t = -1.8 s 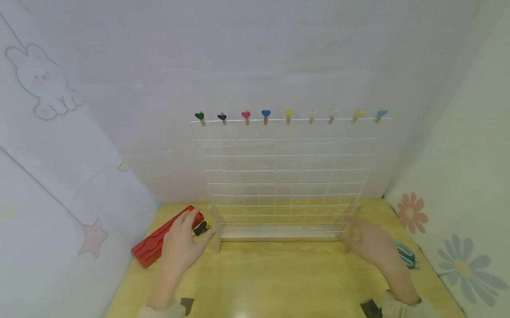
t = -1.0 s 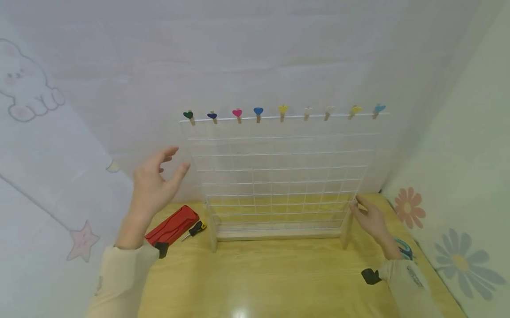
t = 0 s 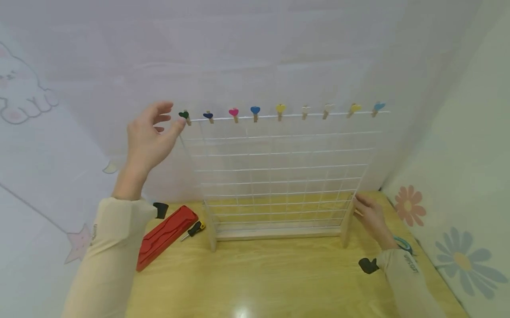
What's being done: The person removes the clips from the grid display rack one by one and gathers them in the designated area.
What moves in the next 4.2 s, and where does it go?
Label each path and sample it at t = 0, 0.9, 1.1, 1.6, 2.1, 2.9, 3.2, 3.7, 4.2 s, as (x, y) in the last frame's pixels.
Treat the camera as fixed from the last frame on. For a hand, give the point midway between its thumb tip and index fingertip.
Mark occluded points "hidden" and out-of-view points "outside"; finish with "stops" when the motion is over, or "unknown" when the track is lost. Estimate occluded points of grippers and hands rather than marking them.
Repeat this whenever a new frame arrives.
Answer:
green heart clip: (186, 117) (187, 118) (187, 118) (187, 119) (186, 118) (180, 140) (188, 163) (199, 194) (206, 226)
left hand: (172, 111) (183, 110) (182, 111) (181, 110) (179, 107) (175, 133) (183, 158) (196, 189) (204, 220)

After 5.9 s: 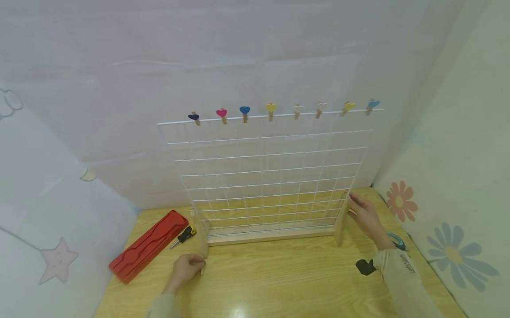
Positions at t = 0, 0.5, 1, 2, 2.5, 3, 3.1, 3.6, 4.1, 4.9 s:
left hand: (197, 263) (197, 262) (188, 256) (172, 220) (170, 173) (175, 129) (175, 120) (190, 102) (189, 113) (192, 116)

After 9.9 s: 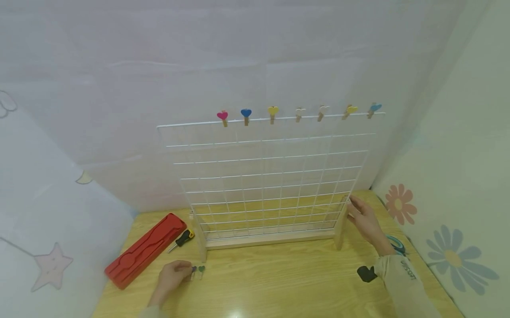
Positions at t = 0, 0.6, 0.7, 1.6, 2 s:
left hand: (184, 268) (176, 249) (176, 241) (205, 172) (209, 131)

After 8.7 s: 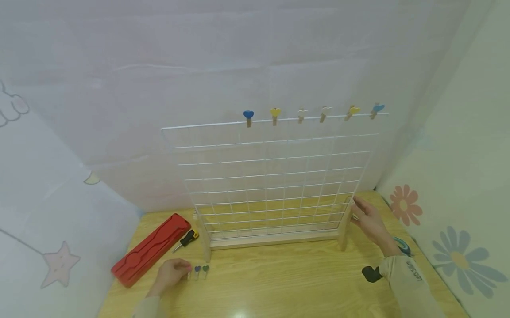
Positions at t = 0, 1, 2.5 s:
left hand: (184, 268) (178, 224) (235, 115)

